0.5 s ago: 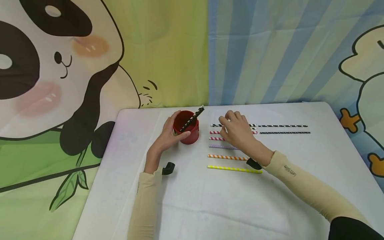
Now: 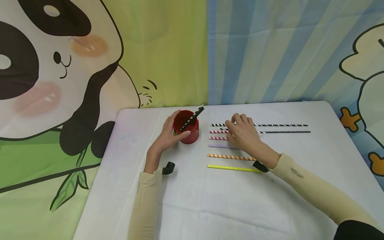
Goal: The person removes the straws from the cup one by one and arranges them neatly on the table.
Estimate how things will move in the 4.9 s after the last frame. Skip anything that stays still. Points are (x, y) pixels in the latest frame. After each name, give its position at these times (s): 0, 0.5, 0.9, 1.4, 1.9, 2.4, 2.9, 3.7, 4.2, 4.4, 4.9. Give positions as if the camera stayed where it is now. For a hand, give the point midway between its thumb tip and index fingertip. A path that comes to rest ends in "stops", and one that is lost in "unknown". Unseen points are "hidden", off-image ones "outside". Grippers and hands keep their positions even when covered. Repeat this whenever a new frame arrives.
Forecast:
black and white striped straw: (241, 131) (253, 133) (263, 134) (276, 138) (284, 139) stops
right hand: (230, 130) (242, 132) (252, 134) (264, 137) (272, 140) (271, 141) (272, 142) (271, 140) (263, 132) (258, 128) (243, 123)

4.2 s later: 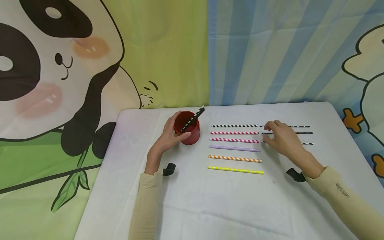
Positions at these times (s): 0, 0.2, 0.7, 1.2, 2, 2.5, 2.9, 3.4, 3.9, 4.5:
plain black straw: (193, 120) (193, 120) (193, 120) (193, 120) (193, 120) (193, 120) (193, 120) (195, 118) (202, 113) (215, 110)
right hand: (264, 133) (259, 129) (244, 124) (224, 121) (199, 120) (195, 118) (195, 117) (198, 115) (206, 111) (218, 109)

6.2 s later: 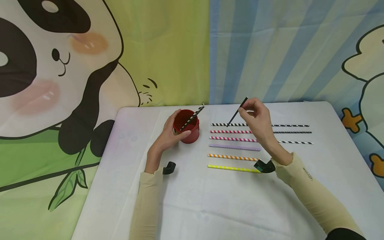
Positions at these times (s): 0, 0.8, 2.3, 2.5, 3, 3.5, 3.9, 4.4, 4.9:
plain black straw: (237, 112) (246, 124) (279, 144) (284, 146) (289, 148) stops
right hand: (240, 109) (239, 122) (267, 143) (273, 146) (276, 148) (275, 149) (275, 149) (274, 149) (273, 146)

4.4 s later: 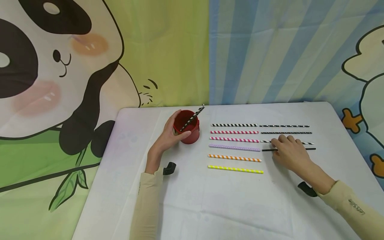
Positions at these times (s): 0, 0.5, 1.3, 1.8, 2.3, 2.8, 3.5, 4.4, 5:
right hand: (274, 150) (273, 147) (258, 140) (246, 136) (231, 131) (218, 128) (204, 121) (195, 117) (197, 115)

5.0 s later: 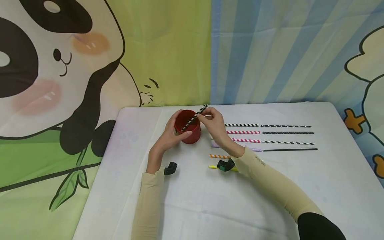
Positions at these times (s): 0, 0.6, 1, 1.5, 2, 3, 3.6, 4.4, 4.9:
black straw with small white pattern: (195, 117) (203, 112) (210, 109) (223, 104) (236, 109) (241, 121) (252, 131) (269, 141) (280, 147)
right hand: (198, 115) (206, 108) (214, 106) (229, 103) (235, 101) (234, 122) (238, 130) (256, 141) (267, 148)

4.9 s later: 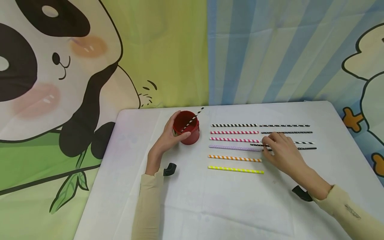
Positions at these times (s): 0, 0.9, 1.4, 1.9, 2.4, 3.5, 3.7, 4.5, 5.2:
black straw with small white pattern: (278, 147) (294, 158) (293, 162) stops
right hand: (265, 147) (279, 158) (279, 162) (279, 163) (279, 164) (279, 163) (278, 161) (268, 152) (255, 140)

